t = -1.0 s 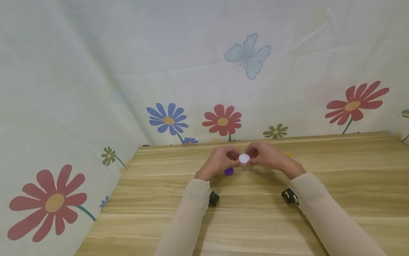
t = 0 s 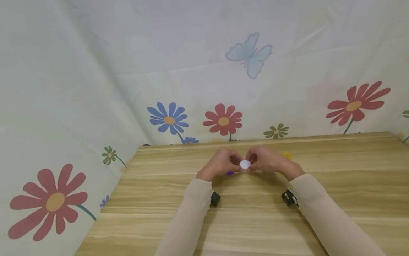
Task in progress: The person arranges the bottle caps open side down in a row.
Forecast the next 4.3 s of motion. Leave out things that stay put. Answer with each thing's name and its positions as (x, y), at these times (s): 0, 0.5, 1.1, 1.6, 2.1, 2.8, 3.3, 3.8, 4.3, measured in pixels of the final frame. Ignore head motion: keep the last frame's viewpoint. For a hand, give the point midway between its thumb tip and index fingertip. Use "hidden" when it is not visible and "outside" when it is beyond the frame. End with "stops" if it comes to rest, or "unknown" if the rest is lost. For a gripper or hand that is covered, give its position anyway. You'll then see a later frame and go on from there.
left hand: (238, 166) (238, 167) (238, 168) (238, 168) (238, 168) (241, 156) (248, 152) (253, 151) (253, 152)
right hand: (242, 166) (243, 167) (242, 168) (242, 168) (242, 168) (243, 158) (255, 152) (259, 151) (260, 152)

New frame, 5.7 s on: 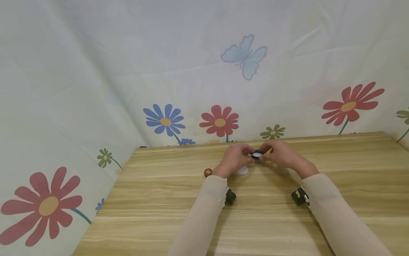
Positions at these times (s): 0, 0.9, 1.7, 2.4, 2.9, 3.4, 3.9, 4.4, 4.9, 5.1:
black bottle cap: (257, 154) (257, 149) (256, 148) (256, 150) (256, 153) (255, 157) (256, 162) (255, 163) stops
wooden toothpick: (268, 152) (269, 147) (264, 144) hidden hidden hidden hidden hidden hidden hidden
left hand: (249, 155) (248, 150) (249, 148) (250, 151) (249, 154) (249, 158) (249, 162) (248, 163) stops
right hand: (254, 155) (256, 150) (255, 146) (253, 150) (253, 154) (251, 158) (252, 162) (252, 164) stops

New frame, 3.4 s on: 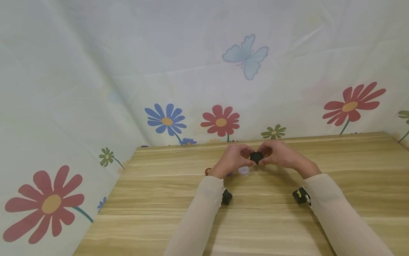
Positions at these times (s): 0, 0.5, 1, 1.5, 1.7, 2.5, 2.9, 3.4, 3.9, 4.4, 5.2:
black bottle cap: (256, 157) (256, 161) (256, 163) (257, 165) (257, 166) (258, 168) stops
wooden toothpick: hidden hidden hidden hidden hidden hidden (254, 164) hidden hidden hidden (262, 156)
left hand: (250, 158) (249, 162) (249, 163) (249, 164) (249, 165) (249, 166) (251, 166) (251, 156) (255, 152) (259, 152) (263, 154)
right hand: (252, 158) (253, 162) (253, 164) (254, 165) (255, 166) (256, 168) (255, 167) (253, 160) (256, 154) (263, 151) (268, 155)

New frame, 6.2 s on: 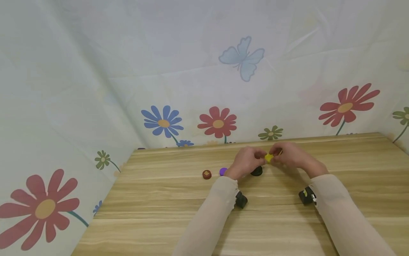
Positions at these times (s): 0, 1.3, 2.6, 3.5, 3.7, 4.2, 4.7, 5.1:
yellow bottle cap: (269, 158) (267, 151) (267, 149) (270, 160) (270, 161) (270, 166) stops
left hand: (261, 157) (260, 150) (261, 150) (263, 160) (262, 162) (262, 165) stops
right hand: (266, 157) (263, 150) (263, 150) (266, 160) (266, 162) (266, 166) stops

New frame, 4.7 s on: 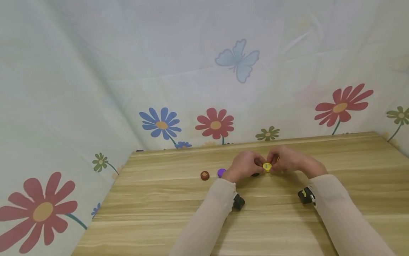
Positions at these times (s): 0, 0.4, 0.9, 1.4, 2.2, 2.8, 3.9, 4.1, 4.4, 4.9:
orange-yellow bottle cap: (279, 159) (279, 159) (279, 159) (279, 159) (279, 159) (279, 159) (279, 159) (279, 157) (277, 154) (275, 152)
left hand: (260, 167) (260, 167) (260, 167) (260, 164) (268, 153) (270, 155) (269, 157) (269, 156) (268, 155) (266, 152)
right hand: (264, 167) (264, 168) (264, 168) (263, 165) (269, 152) (275, 153) (276, 157) (275, 155) (272, 153) (269, 152)

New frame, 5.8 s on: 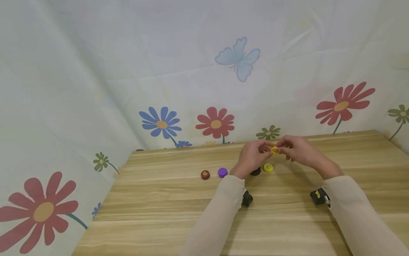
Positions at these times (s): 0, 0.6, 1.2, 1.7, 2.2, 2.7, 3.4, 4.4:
orange-yellow bottle cap: (274, 149) (274, 151) (274, 152) (276, 155) (278, 160) (277, 162) (278, 165) (278, 167)
wooden toothpick: hidden hidden (285, 148) (285, 151) (287, 155) (288, 156) (287, 159) hidden
left hand: (267, 149) (268, 150) (268, 152) (269, 155) (270, 161) (269, 162) (270, 165) (271, 165)
right hand: (271, 149) (270, 149) (270, 152) (271, 155) (273, 160) (273, 163) (274, 165) (274, 166)

